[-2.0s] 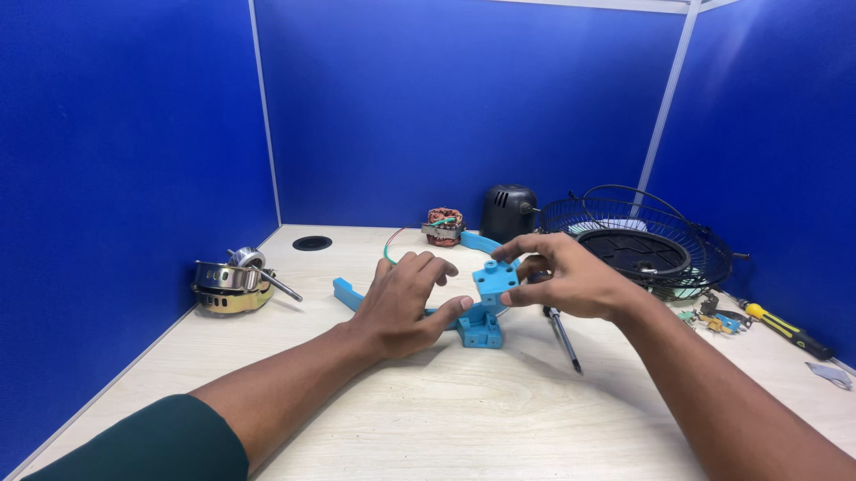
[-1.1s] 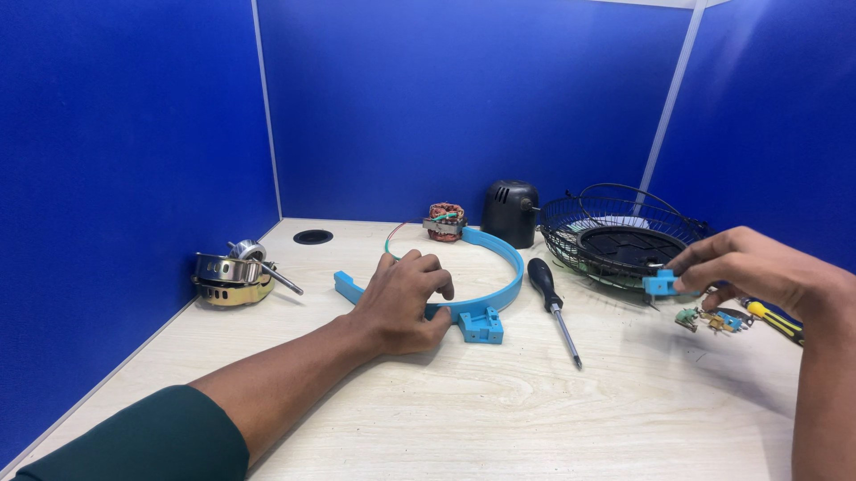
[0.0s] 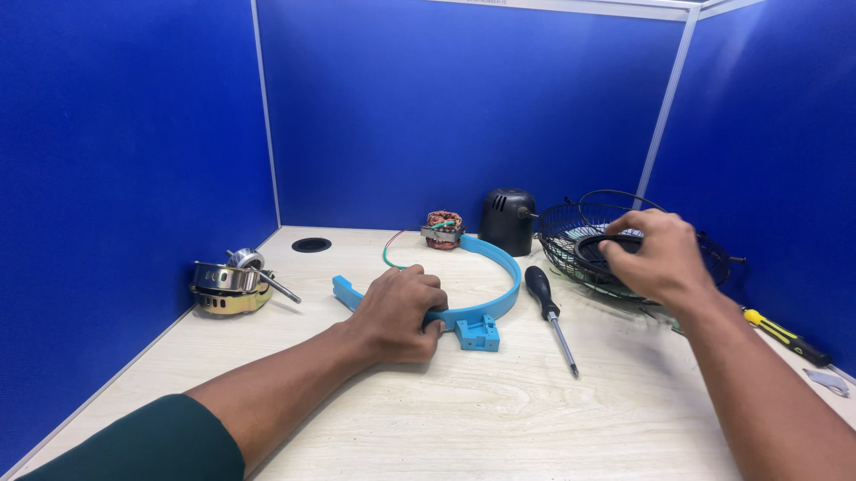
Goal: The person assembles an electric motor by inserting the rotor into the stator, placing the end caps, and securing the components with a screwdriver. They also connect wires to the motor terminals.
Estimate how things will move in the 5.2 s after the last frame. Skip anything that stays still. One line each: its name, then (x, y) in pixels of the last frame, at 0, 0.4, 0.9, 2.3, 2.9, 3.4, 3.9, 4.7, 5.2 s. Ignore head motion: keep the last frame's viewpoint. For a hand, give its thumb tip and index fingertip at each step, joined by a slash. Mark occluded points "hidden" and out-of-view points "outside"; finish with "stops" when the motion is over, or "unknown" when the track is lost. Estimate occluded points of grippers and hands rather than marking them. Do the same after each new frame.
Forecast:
small blue plastic clamp block with recess: (477, 334) (477, 334) (477, 334) (481, 313) (492, 295) (631, 223) (628, 269) stops
curved blue plastic fan bracket: (481, 310) (475, 295) (516, 246) (626, 256) stops
black-handled screwdriver: (550, 311) (550, 311) (550, 311) (550, 311) (550, 311) (550, 311) (550, 311) (560, 324) (596, 329)
left hand: (431, 328)/(434, 324) (433, 306)/(432, 305) (448, 299)/(461, 282) (476, 330)/(472, 303) (475, 318)/(473, 288) (462, 326)/(466, 313) (458, 325)/(463, 321) (454, 328)/(457, 328) (454, 329)/(457, 329)
right hand: (607, 247)/(611, 232) (511, 296)/(500, 276) (557, 242)/(549, 234) (524, 285)/(526, 263) (513, 313)/(506, 278) (625, 230)/(653, 223) (636, 249)/(648, 248) (540, 306)/(537, 287) (583, 314)/(559, 299)

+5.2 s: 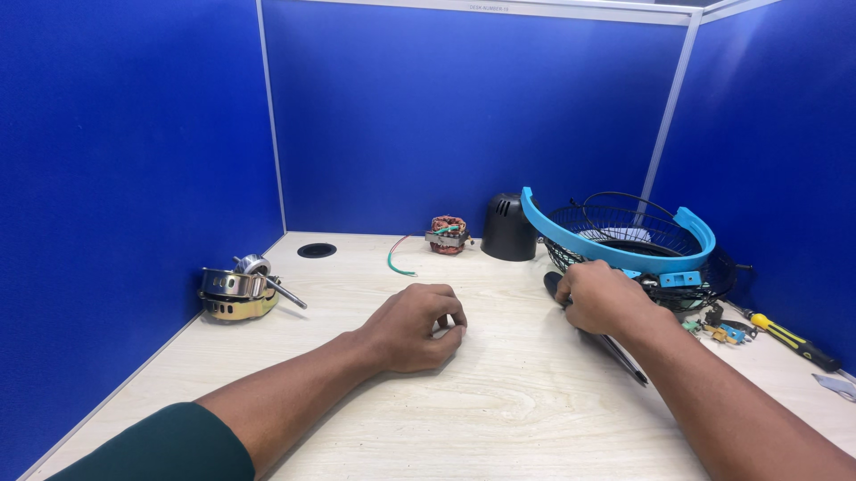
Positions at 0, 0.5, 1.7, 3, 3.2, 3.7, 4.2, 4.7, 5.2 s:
black-handled screwdriver: (595, 333) hidden hidden (580, 319) stops
copper-wound stator with wires: (448, 235) (448, 235) (428, 237) (482, 299) (483, 301) (464, 301) stops
left hand: (454, 333)/(457, 333) (437, 322)/(436, 324) (424, 319)/(417, 320) (454, 336)/(454, 289) (452, 339)/(455, 292) (442, 336)/(432, 307) (444, 345)/(428, 310) (370, 320)/(374, 298) (371, 308)/(380, 290)
right hand: (583, 317)/(559, 302) (490, 305)/(493, 272) (435, 250)/(438, 221) (495, 329)/(509, 268) (494, 328)/(499, 280) (470, 350)/(473, 271) (466, 338)/(472, 268) (457, 343)/(471, 268) (515, 327)/(499, 289)

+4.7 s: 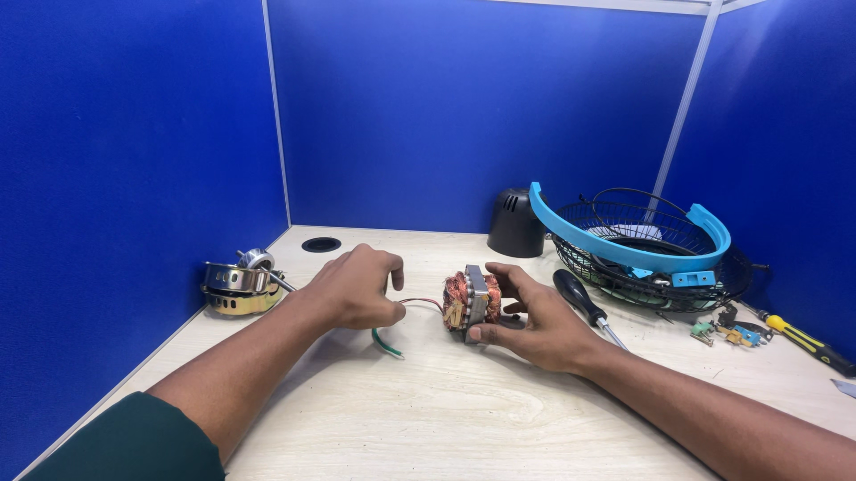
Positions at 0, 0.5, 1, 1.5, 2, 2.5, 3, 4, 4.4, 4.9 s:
silver rotor with shaft: (257, 262) (257, 262) (257, 262) (257, 262) (257, 262) (257, 262) (257, 262) (317, 270) (340, 273) (384, 270)
silvery brass motor end cap: (235, 278) (235, 278) (235, 278) (235, 278) (235, 278) (235, 278) (235, 278) hidden hidden (377, 291)
golden brass motor end cap: (241, 301) (241, 301) (241, 301) (241, 301) (241, 301) (241, 301) (241, 301) (296, 302) (318, 302) (375, 313)
left hand: (382, 314)/(386, 292) (383, 302)/(392, 284) (431, 302)/(432, 290) (428, 308)/(428, 313) (429, 310)/(428, 312) (427, 308)/(427, 312) (423, 307)/(423, 311) (297, 293)/(274, 273) (339, 271)/(315, 281) (406, 271)/(378, 252)
right hand: (471, 339)/(485, 263) (529, 325)/(513, 285) (521, 297)/(516, 289) (492, 300)/(486, 287) (559, 256)/(537, 252) (635, 206)/(631, 207) (676, 236)/(653, 230) (639, 235)/(630, 232) (630, 223)/(621, 221) (481, 315)/(499, 257)

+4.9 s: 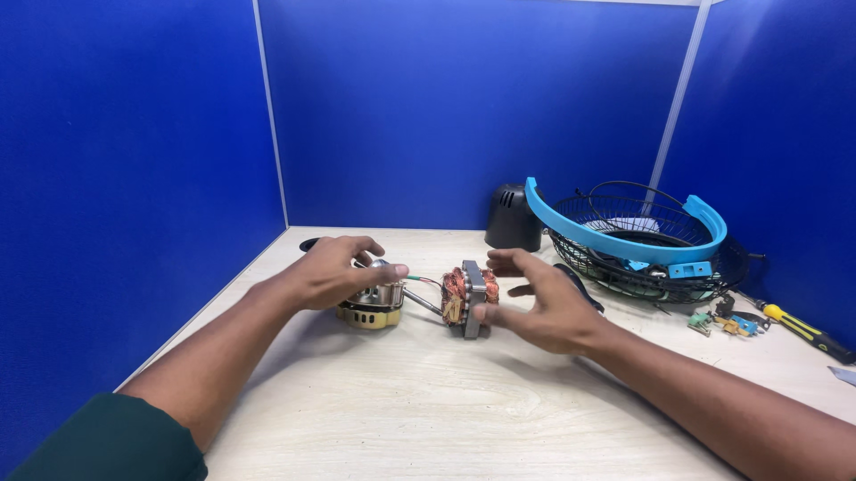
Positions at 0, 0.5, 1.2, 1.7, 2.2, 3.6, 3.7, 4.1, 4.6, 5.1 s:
copper-wound stator with wires: (469, 298) (477, 294) (506, 276) stops
silver rotor with shaft: (380, 271) (381, 273) (439, 285) (440, 284) (449, 272) (459, 289) stops
silvery brass motor end cap: (373, 293) (376, 291) (437, 309) (437, 309) (436, 310) (432, 305) (433, 305) (443, 296) (375, 256) (343, 284)
golden brass motor end cap: (370, 315) (376, 317) (440, 334) (435, 336) stops
left hand: (401, 272)/(374, 254) (387, 323)/(387, 274) (453, 338)/(444, 282) (450, 322)/(431, 272) (449, 324)/(421, 255) (418, 311)/(413, 293) (419, 314)/(415, 294) (443, 328)/(431, 269) (382, 267)/(361, 229) (350, 300)/(330, 260)
right hand: (477, 315)/(495, 256) (468, 323)/(483, 264) (506, 287)/(526, 235) (487, 321)/(489, 316) (495, 305)/(495, 306) (497, 327)/(506, 322) stops

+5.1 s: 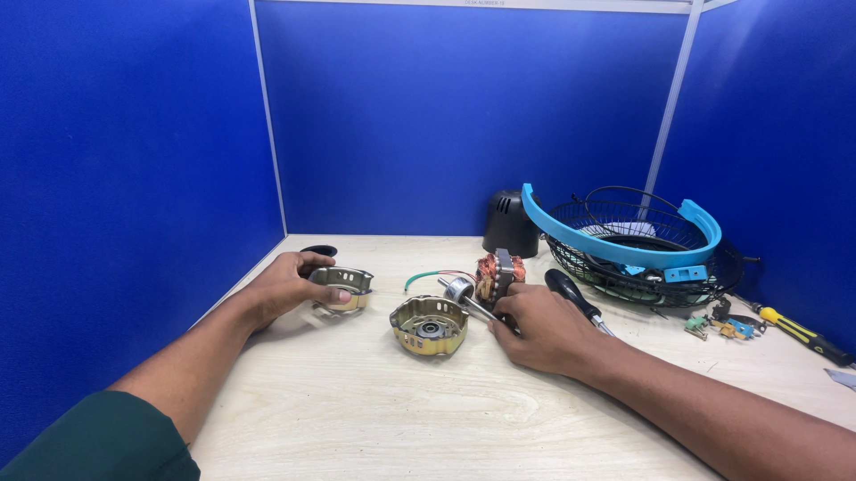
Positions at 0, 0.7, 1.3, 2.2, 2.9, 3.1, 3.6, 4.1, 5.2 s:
silver rotor with shaft: (459, 291) (461, 290) (456, 297) (501, 282) (473, 317) (474, 318) (471, 326) stops
golden brass motor end cap: (428, 326) (432, 326) (446, 341) (465, 344) stops
left hand: (347, 305)/(327, 265) (415, 356)/(436, 284) (448, 375)/(444, 310) (472, 380)/(460, 313) (473, 381)/(460, 319) (472, 382)/(461, 320) (468, 393)/(464, 317) (471, 389)/(464, 319) (473, 385)/(461, 316)
right hand: (495, 329)/(501, 324) (499, 326)/(506, 322) (500, 313)/(505, 313) (513, 230)/(505, 234) (475, 274)/(472, 275) (475, 277)/(472, 275) (472, 286)/(472, 285) (477, 287)/(472, 287) (643, 286)/(652, 290)

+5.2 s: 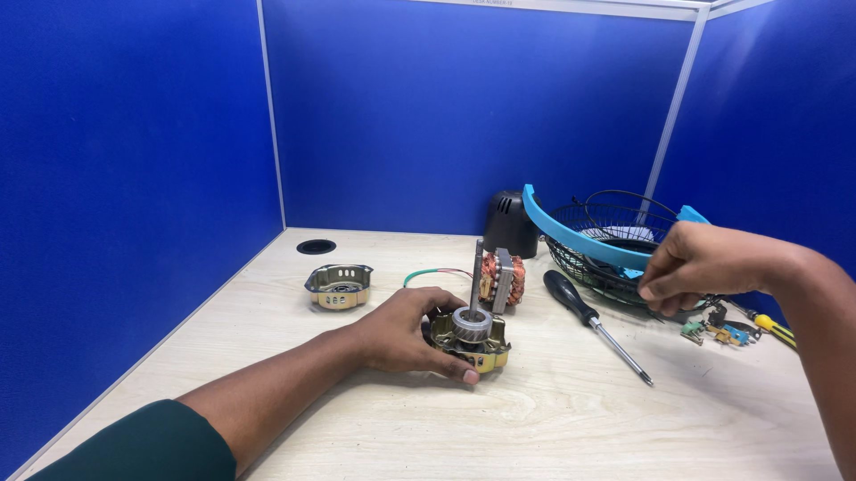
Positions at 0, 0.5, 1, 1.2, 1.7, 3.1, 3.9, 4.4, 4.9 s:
small yellow washer piece: (722, 335) (722, 335) (721, 336) (710, 334) (596, 333) (475, 237) (463, 247) (458, 255) hidden
right hand: (641, 290)/(649, 294) (740, 323)/(743, 323) (719, 337)/(735, 337) (715, 334)/(730, 332) (601, 334)/(599, 331) (495, 241)/(482, 233) (485, 257)/(465, 241) (493, 276)/(454, 256) (511, 322)/(454, 316)

